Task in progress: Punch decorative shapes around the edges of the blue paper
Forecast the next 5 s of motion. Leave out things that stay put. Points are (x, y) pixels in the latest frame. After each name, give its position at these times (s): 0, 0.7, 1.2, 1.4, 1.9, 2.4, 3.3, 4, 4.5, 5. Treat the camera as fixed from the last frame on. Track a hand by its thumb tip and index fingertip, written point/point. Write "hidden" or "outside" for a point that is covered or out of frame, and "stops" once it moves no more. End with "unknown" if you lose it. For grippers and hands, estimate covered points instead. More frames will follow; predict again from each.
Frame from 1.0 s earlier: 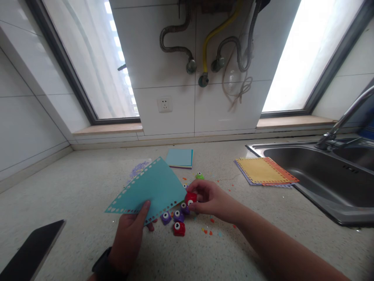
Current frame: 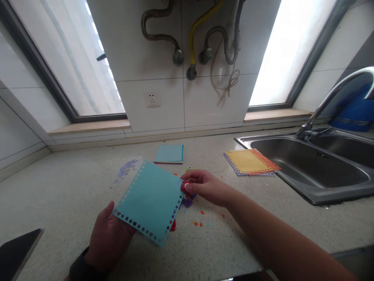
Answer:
blue paper sheet with punched edges: (150, 200) (156, 214) (153, 206) stops
left hand: (119, 198)/(136, 196) (147, 210)/(152, 205) (144, 207)/(146, 201) (145, 206)/(146, 200) stops
right hand: (184, 188)/(180, 183) (182, 191)/(176, 186) (179, 184)/(180, 186) (178, 185)/(180, 188) (177, 184)/(180, 188) (176, 185)/(181, 190) stops

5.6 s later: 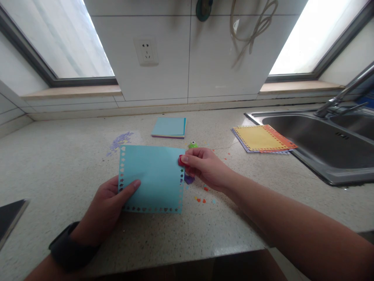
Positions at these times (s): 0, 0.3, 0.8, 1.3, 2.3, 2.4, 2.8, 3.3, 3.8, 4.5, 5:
blue paper sheet with punched edges: (151, 180) (151, 179) (152, 180) (152, 179) (153, 179) (153, 179) (153, 179) (153, 180) (157, 188) (163, 205) (166, 207)
red craft punch: (182, 160) (182, 160) (182, 159) (182, 159) (184, 161) (184, 162) (184, 158) (198, 141) (202, 142) hidden hidden
left hand: (140, 182)/(144, 172) (140, 182)/(144, 172) (140, 181)/(144, 172) (140, 181)/(144, 172) (142, 182)/(145, 173) (142, 183)/(146, 173) (140, 181)/(145, 172) (140, 180)/(144, 174) (143, 183)/(147, 175) (147, 194)/(150, 180) (150, 198)/(152, 188)
right hand: (179, 158)/(186, 166) (179, 157)/(186, 166) (179, 157)/(185, 165) (179, 157)/(186, 166) (179, 160)/(190, 163) (179, 160)/(190, 164) (181, 154)/(187, 160) (197, 137)/(196, 143) (199, 140)/(198, 143) (198, 147)/(197, 152) (190, 150)/(191, 156)

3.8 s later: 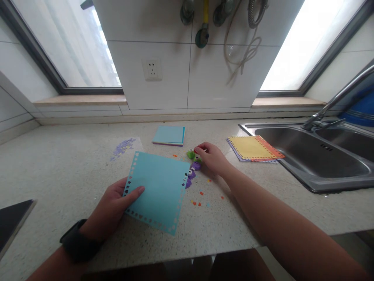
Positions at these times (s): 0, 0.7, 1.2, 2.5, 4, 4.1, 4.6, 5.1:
blue paper sheet with punched edges: (157, 190) (162, 206) (165, 208) (161, 179) (132, 154) (132, 155) (143, 160) (145, 161)
red craft punch: (199, 150) hidden hidden hidden hidden hidden hidden (193, 157)
purple craft punch: (196, 166) (196, 166) (196, 166) (196, 166) (196, 166) (196, 169) (191, 163) (179, 179)
left hand: (145, 186)/(148, 179) (149, 195)/(151, 183) (151, 199)/(152, 190) (147, 190)/(144, 194) (129, 175)/(123, 180) (130, 175)/(124, 180) (136, 177)/(132, 179) (136, 177)/(135, 176)
right hand: (196, 148)/(195, 151) (195, 154)/(194, 159) (188, 157)/(188, 163) (178, 167)/(185, 175) (189, 164)/(190, 167) (189, 175)/(189, 175) (188, 166)/(189, 161) (178, 184)/(171, 166)

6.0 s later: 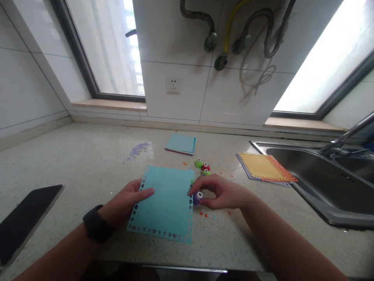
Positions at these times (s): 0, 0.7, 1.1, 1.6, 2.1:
blue paper sheet with punched edges: (163, 203) (167, 197) (165, 194) (165, 194) (165, 199)
purple craft punch: (198, 198) (201, 165) (202, 169) (201, 171) (197, 172)
left hand: (155, 190)/(161, 186) (159, 186)/(160, 188) (157, 186)/(155, 192) stops
right hand: (201, 204)/(190, 196) (205, 167)/(205, 161) (202, 180)/(205, 165) (201, 182)/(204, 166) (197, 180)/(195, 167)

